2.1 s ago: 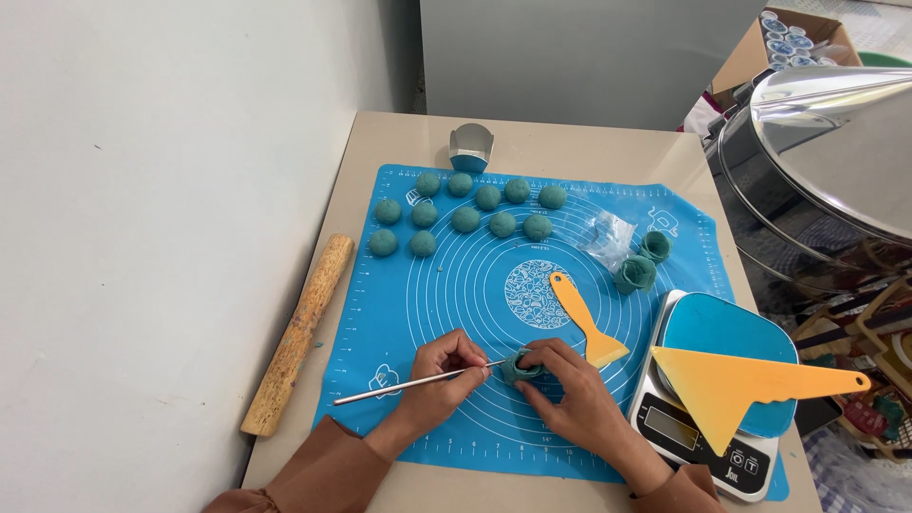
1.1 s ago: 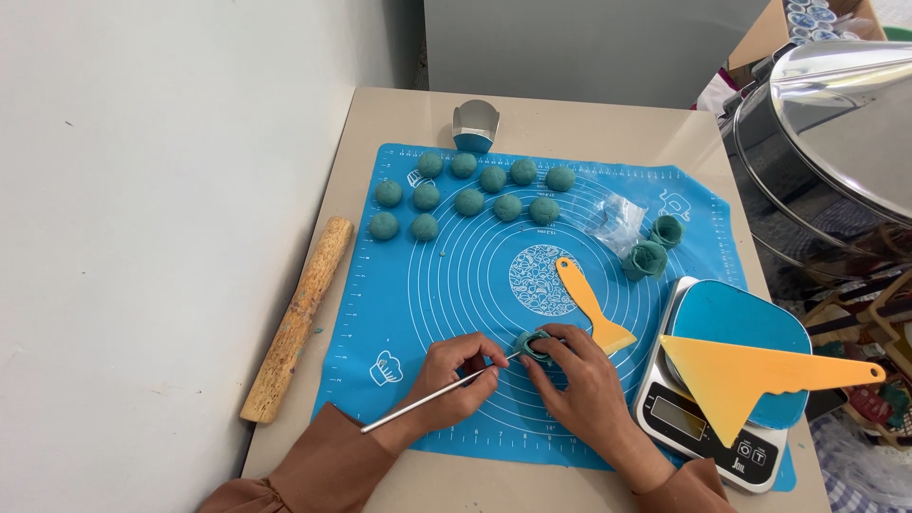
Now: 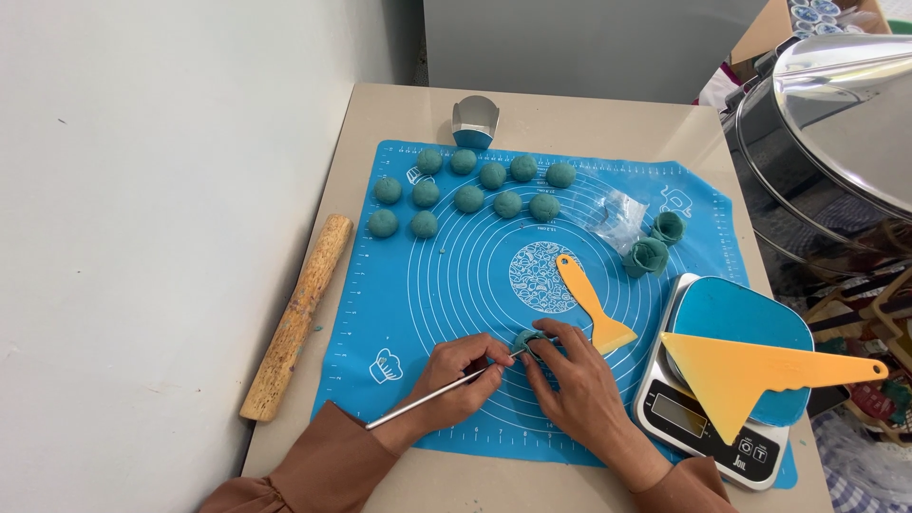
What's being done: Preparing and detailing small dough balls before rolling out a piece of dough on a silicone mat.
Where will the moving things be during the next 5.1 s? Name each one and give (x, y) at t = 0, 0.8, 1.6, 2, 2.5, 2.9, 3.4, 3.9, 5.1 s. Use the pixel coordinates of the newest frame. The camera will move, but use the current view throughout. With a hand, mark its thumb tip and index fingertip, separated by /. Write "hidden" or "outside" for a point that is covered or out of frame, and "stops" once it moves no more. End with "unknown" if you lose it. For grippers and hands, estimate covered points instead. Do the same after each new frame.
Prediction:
thin metal sculpting tool: (442, 390) (435, 396) (444, 398) (441, 400) (444, 402) (445, 404) (451, 404) (459, 415) (465, 413)
left hand: (504, 369)/(512, 365) (500, 372)/(507, 369) (506, 371)/(513, 366) (503, 377)/(507, 374) (503, 378)/(507, 375) (505, 382)/(508, 378) (507, 382)/(514, 379) (512, 383)/(516, 380) (515, 386)/(522, 385)

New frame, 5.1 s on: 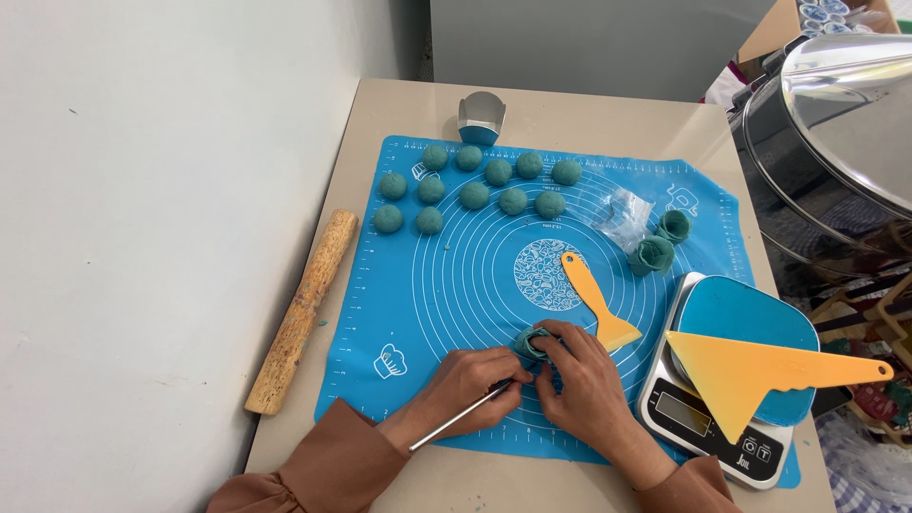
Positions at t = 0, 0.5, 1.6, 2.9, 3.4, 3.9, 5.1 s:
thin metal sculpting tool: (469, 409) (460, 409) (457, 404) (461, 382) (460, 385) (443, 332) (436, 327)
left hand: (518, 382)/(526, 381) (510, 376)/(512, 377) (508, 369)/(511, 368) (512, 378)/(518, 376) (511, 382)/(516, 378) (464, 325)/(486, 324) (452, 320)/(467, 319)
right hand: (540, 366)/(531, 342) (539, 366)/(530, 342) (538, 366)/(529, 342) (549, 370)/(539, 333) (559, 366)/(541, 332) (527, 365)/(542, 325) (518, 376)/(531, 303)

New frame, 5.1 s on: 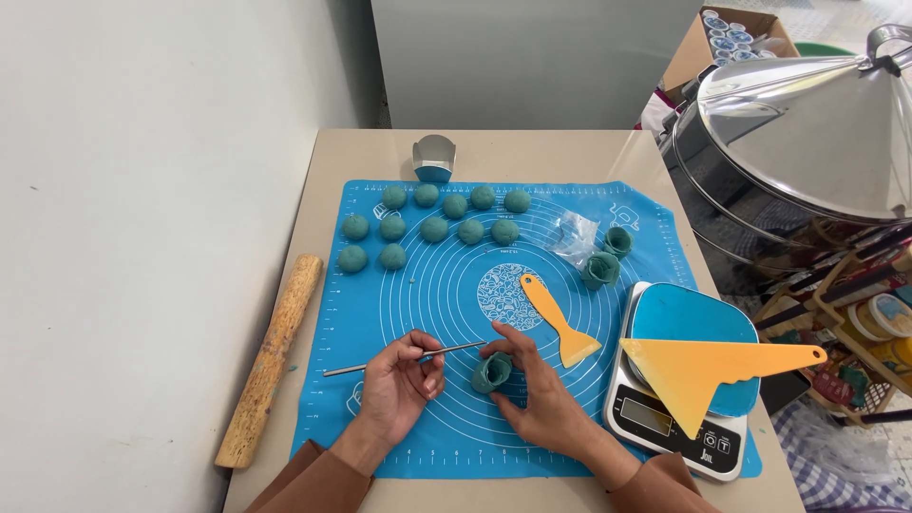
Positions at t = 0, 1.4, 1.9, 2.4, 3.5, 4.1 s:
thin metal sculpting tool: (406, 358) (407, 359) (412, 364) (423, 362) (431, 350) (433, 346)
left hand: (421, 349)/(436, 347) (427, 351)/(436, 352) (440, 361)/(449, 361) (453, 353)/(462, 351) (456, 353)/(467, 341) (457, 345)/(464, 345)
right hand: (490, 397)/(494, 325) (490, 392)/(504, 318) (483, 394)/(505, 311) stops

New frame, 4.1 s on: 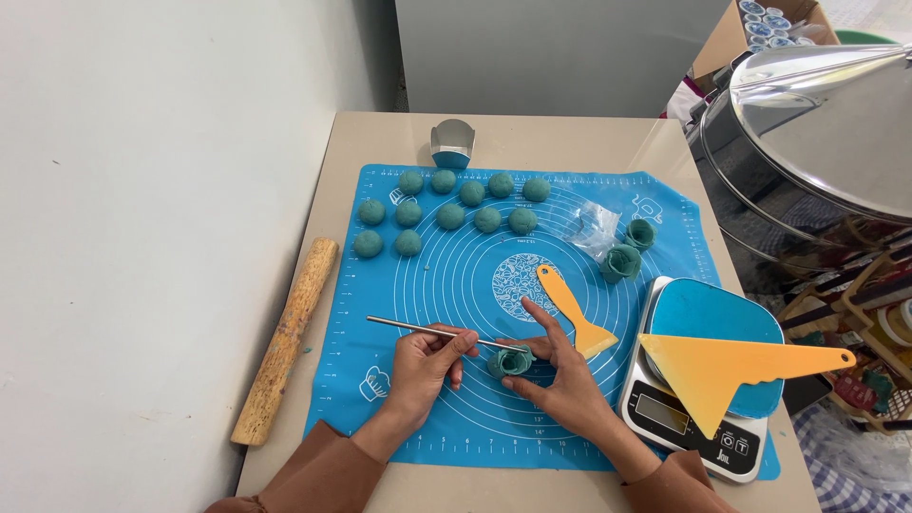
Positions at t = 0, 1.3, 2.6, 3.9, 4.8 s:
thin metal sculpting tool: (447, 335) (431, 325) (432, 308) (430, 383) (407, 355)
left hand: (472, 334)/(478, 334) (439, 313)/(456, 328) (438, 322)/(455, 351) (484, 390)/(483, 388) (461, 359)/(454, 367)
right hand: (501, 380)/(526, 300) (500, 381)/(523, 302) (533, 345)/(532, 300) (508, 385)/(519, 304) (497, 383)/(520, 304)

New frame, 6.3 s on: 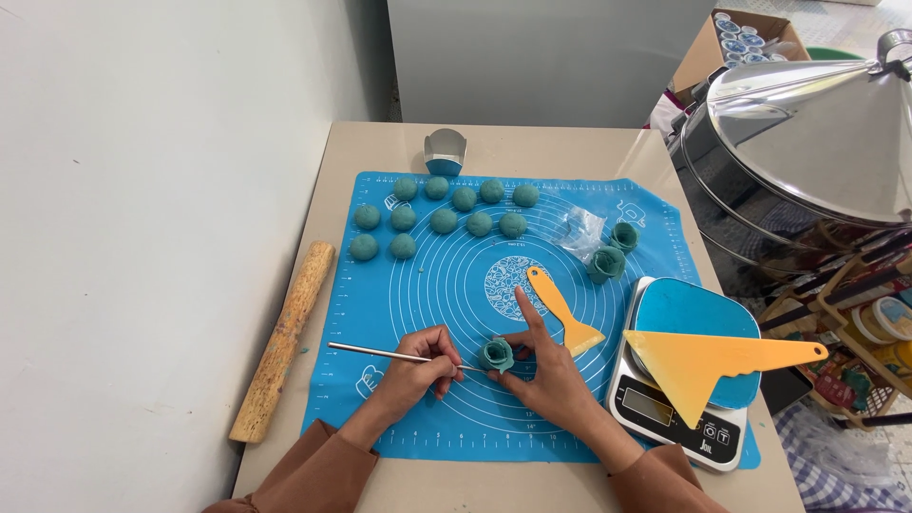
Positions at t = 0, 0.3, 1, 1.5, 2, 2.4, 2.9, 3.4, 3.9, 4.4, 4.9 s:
thin metal sculpting tool: (408, 358) (407, 358) (403, 356) (407, 358) (403, 358) (429, 318) (452, 335) (464, 355) (498, 326) (525, 299) (556, 331)
green dough rose: (496, 355) (497, 357) (590, 220) stops
green dough ball: (405, 188) (405, 188) (405, 188) (405, 188) (405, 188) (405, 188) (405, 188) (405, 188) (410, 187) (454, 281) (472, 348)
left hand: (458, 360)/(457, 364) (459, 361)/(457, 365) (453, 364)/(455, 361) (456, 368)/(459, 365) (453, 363)/(460, 361) (454, 328)/(426, 363) (458, 347)/(433, 374) (436, 286)/(417, 309) (415, 194)/(415, 176) (462, 294)/(475, 267) (478, 368)/(486, 325)
right hand: (489, 373)/(518, 290) (488, 375)/(515, 294) (586, 235)/(604, 146) (585, 247)/(593, 167) (594, 224)/(591, 207) (494, 293)/(485, 275) (460, 341)/(449, 325) (460, 354)/(469, 322) (501, 349)/(492, 335) (543, 331)/(534, 310) (493, 339)/(494, 320)

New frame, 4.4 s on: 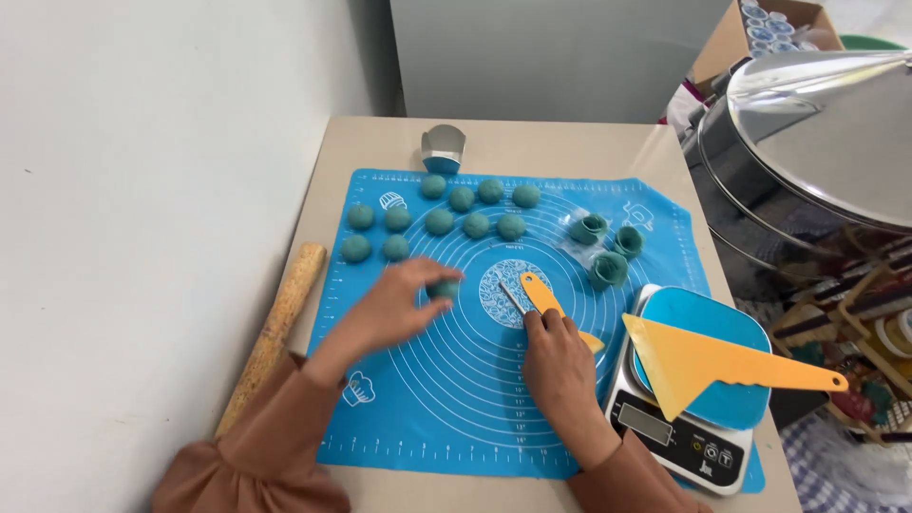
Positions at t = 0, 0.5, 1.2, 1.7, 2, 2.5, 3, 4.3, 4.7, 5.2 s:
thin metal sculpting tool: (520, 308) (552, 343) stops
green dough ball: (443, 289) (461, 360) (447, 354) (453, 349) (456, 352) (454, 368) stops
wooden rolling pin: (276, 333) (276, 333) (276, 333) (270, 342) (272, 346) (432, 296) (464, 364) (458, 358) (460, 336) (457, 348)
left hand: (451, 304)/(465, 275) (467, 381)/(477, 336) (458, 371)/(468, 331) (330, 333)/(301, 303) (290, 352)/(265, 318) (422, 331)/(421, 271) (454, 384)/(480, 343) (457, 321)/(455, 259) (459, 291)/(451, 230) (439, 313)/(448, 254)
right hand: (539, 342)/(530, 319) (483, 351)/(485, 331) (461, 371)/(453, 345) (447, 373)/(449, 352) (452, 372)/(455, 351) (482, 403)/(478, 390) (495, 349)/(501, 350) (465, 308)/(480, 295) (471, 280)/(486, 268) (465, 291)/(466, 260)

